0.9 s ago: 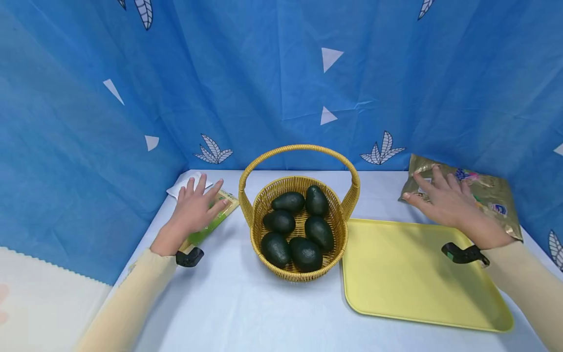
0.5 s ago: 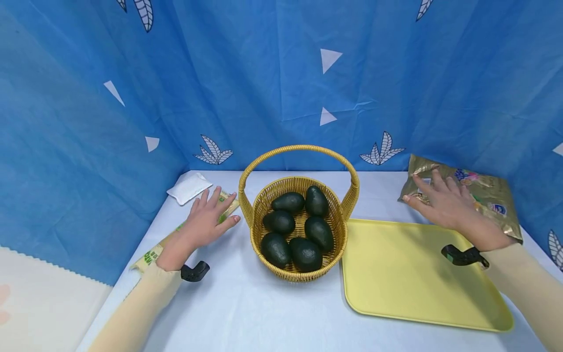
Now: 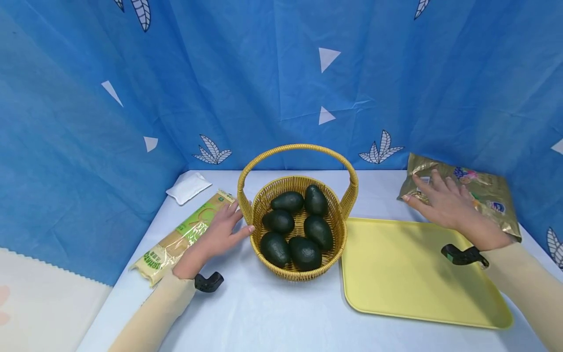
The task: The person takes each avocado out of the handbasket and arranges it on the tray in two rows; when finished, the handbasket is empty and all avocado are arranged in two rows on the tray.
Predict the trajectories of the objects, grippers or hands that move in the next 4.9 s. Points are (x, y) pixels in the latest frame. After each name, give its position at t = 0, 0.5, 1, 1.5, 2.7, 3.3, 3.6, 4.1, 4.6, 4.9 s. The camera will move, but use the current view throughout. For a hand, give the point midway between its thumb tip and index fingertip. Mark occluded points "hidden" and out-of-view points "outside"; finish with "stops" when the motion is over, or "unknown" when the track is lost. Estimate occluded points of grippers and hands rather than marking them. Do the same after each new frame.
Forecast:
right hand: (413, 186) (411, 188) (406, 192) (396, 197) (348, 228) (310, 239) (298, 248) (294, 256) stops

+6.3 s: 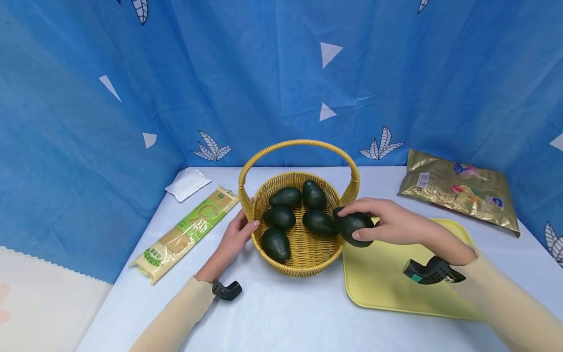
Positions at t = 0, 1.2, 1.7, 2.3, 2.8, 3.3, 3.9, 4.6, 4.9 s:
dark green avocado: (354, 227) (372, 222) (363, 226) (356, 228) stops
right hand: (347, 227) (368, 218) (358, 223) (352, 223) (354, 220) (358, 217) (364, 213) (358, 219) (330, 223)

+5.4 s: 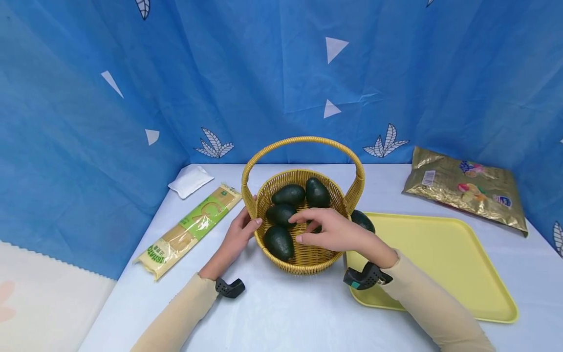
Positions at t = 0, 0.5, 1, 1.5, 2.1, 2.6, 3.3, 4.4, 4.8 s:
dark green avocado: (279, 242) (279, 242) (278, 244) (282, 246) (285, 247) (286, 248) (291, 249) (341, 228) (372, 225)
right hand: (293, 233) (280, 243) (276, 245) (279, 249) (278, 248) (279, 249) (284, 251) (340, 222) (372, 219)

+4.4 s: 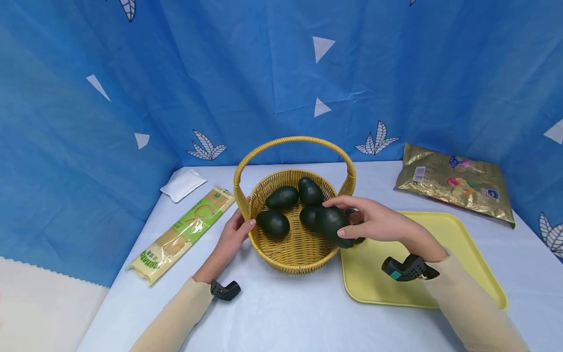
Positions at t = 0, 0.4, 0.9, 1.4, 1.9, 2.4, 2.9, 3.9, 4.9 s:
dark green avocado: (334, 226) (365, 222) (393, 218) (405, 217) (406, 220) (404, 219) stops
right hand: (333, 220) (365, 216) (395, 210) (405, 208) (404, 211) (400, 211) (399, 209) (405, 204) (410, 198)

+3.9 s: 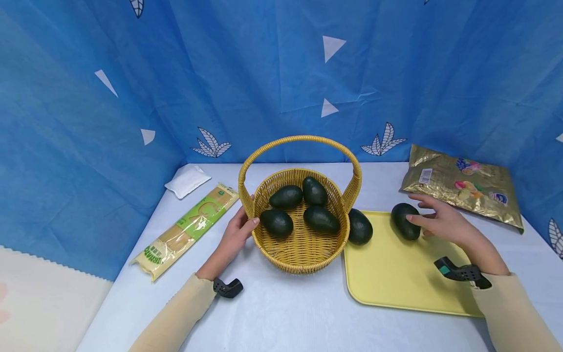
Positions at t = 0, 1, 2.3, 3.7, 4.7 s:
right hand: (410, 206) (416, 200) (324, 223) (309, 228) (308, 227)

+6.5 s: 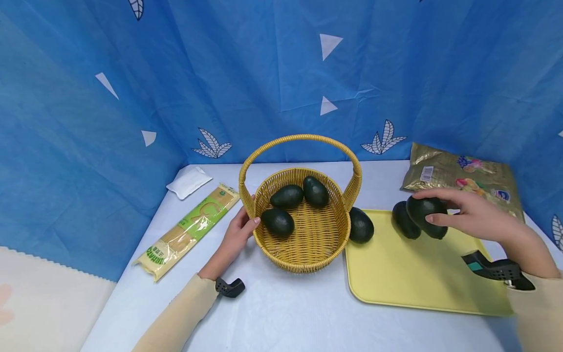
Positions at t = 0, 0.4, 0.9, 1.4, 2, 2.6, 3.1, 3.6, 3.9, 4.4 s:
dark green avocado: (428, 216) (449, 216) (460, 224) stops
right hand: (424, 209) (443, 209) (457, 214) (459, 214) (464, 210) (460, 205) (417, 207) (339, 220) (313, 213) (301, 194)

